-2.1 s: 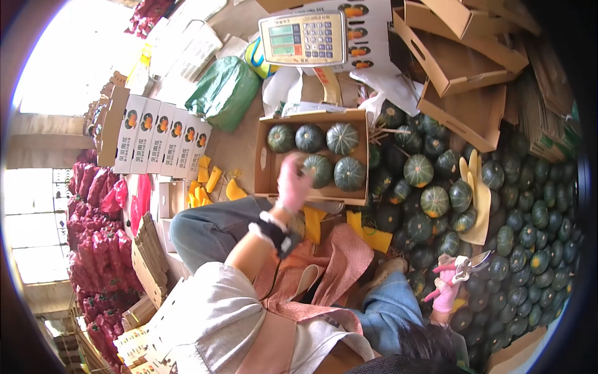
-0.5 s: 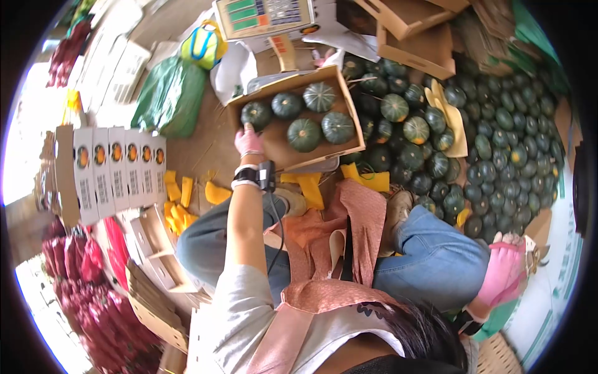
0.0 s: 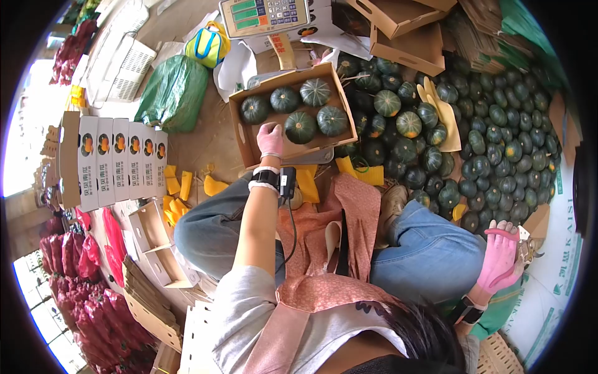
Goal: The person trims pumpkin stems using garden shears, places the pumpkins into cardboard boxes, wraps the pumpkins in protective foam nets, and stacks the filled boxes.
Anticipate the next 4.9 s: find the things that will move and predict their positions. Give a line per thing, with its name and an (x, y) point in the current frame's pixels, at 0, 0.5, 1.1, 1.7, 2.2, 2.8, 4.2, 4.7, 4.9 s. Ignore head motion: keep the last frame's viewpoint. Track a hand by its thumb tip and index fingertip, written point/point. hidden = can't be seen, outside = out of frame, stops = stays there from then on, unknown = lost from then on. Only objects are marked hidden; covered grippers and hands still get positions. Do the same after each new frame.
garden shears with pink handles: (523, 249) (523, 247) (517, 194) (514, 122) (516, 124) (513, 122) (526, 227) (347, 212) (363, 208)
round green pumpkin: hidden hidden (495, 115) (495, 115) (495, 115) (496, 113) (287, 150) (296, 202) (304, 204)
left hand: (277, 123)/(277, 123) (335, 122)/(327, 99) (358, 201)/(354, 189) (364, 187)/(359, 178) (368, 180)/(362, 174) (378, 177)/(372, 170) (276, 145)/(307, 123) (252, 185)/(291, 163) (260, 189)/(304, 166)
right hand: (523, 264)/(516, 223) (528, 264)/(525, 236) (507, 188)/(509, 190) (504, 109)/(499, 114) (507, 104)/(502, 113) (500, 110)/(499, 121) (500, 238)/(519, 208) (363, 233)/(373, 209) (380, 234)/(390, 208)

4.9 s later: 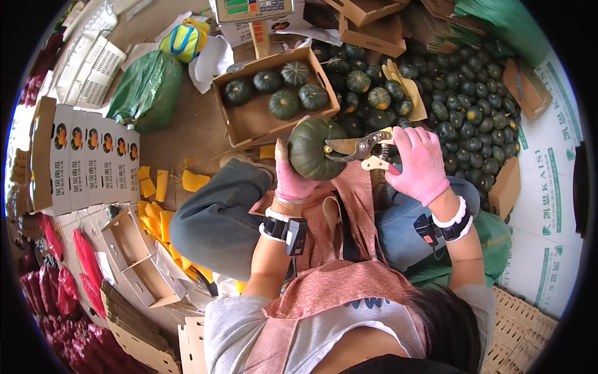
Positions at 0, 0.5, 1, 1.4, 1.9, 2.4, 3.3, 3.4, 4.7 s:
garden shears with pink handles: (368, 148) (420, 174) (467, 139) (466, 110) (452, 116) (412, 137) (407, 145) stops
round green pumpkin: (317, 148) (377, 167) (319, 116) (292, 74) (247, 127) stops
small dark green pumpkin: (266, 81) (266, 81) (266, 81) (266, 81) (266, 81) (266, 81) (266, 81) (266, 81) (320, 62)
left hand: (271, 138)/(310, 116) (362, 140)/(387, 148) (300, 110)/(318, 102) (301, 71)/(279, 67) (281, 113)/(273, 101) (322, 189)/(308, 190) (291, 189)/(291, 173) (299, 173)/(299, 159) (329, 70)/(320, 61)
right hand: (390, 166)/(396, 136) (428, 187)/(434, 177) (458, 153)/(451, 146) (460, 123)/(448, 112) (444, 122)/(437, 116) (401, 141)/(403, 151) (364, 140)/(359, 129) (393, 120)/(390, 108) (471, 182)/(472, 173)

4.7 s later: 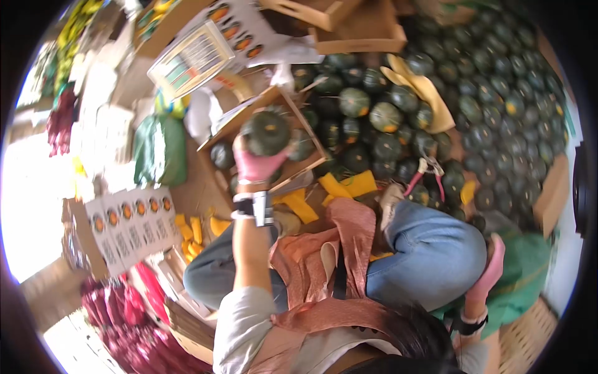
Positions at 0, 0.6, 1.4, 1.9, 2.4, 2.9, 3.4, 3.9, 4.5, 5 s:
small dark green pumpkin: (266, 133) (384, 166) hidden hidden hidden hidden hidden hidden hidden hidden
dark green ribbed pumpkin: hidden hidden (455, 135) (462, 149) stops
dark green pumpkin: hidden hidden (509, 125) (509, 125) (509, 125) (505, 129) (479, 135) (313, 139) (285, 152) (289, 159)
left hand: (277, 143)/(272, 122) (356, 139)/(399, 154) (399, 134)/(398, 130) (396, 138)/(393, 130) (395, 139)/(392, 130) (395, 140)/(393, 131) (454, 142)/(439, 118) (318, 138)/(302, 129) (307, 154)/(264, 136) (313, 169)/(295, 138)
right hand: (485, 249)/(492, 234) (465, 220)/(458, 200) (457, 138)/(463, 129) (473, 144)/(473, 147) (516, 133)/(529, 141) (500, 137)/(508, 122) (489, 137)/(480, 127) (462, 164)/(455, 158) (453, 181)/(447, 175) (504, 232)/(507, 206)

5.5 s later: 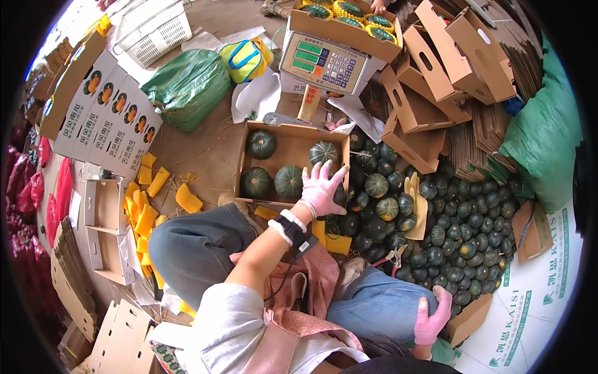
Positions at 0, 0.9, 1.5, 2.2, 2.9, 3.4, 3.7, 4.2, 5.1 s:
dark green pumpkin: (330, 194) (333, 191) (339, 191) (339, 194) (345, 196) (332, 191) (336, 192) (292, 215) (219, 240)
olive green pumpkin: (460, 296) (460, 296) (460, 296) (460, 296) (460, 296) (461, 297) (459, 284) (383, 217) (290, 152)
left hand: (342, 210)/(347, 166) (339, 209)/(343, 181) (334, 205)/(340, 178) (335, 202)/(344, 180) (348, 208)/(345, 180) (331, 198)/(336, 175) (333, 201)/(340, 176) (282, 202)/(290, 186) (235, 250)/(207, 215)
right hand: (423, 300)/(438, 288) (425, 298)/(439, 287) (441, 281)/(443, 277) (451, 276)/(453, 291) (460, 289)/(465, 306) (464, 296)/(458, 305) (460, 293)/(459, 285) (385, 225)/(381, 200) (279, 289)/(276, 223)

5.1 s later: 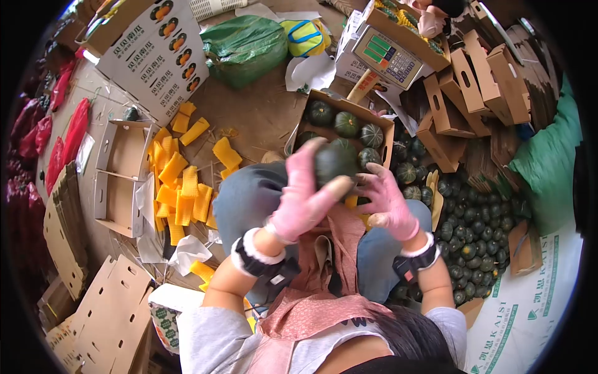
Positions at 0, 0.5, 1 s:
dark green pumpkin: (335, 165) (429, 226) (430, 256)
left hand: (338, 180)/(321, 142) (397, 275)/(412, 258) (181, 217)/(177, 211)
right hand: (374, 220)/(368, 166) (447, 233)/(435, 213) (427, 257)/(432, 248)

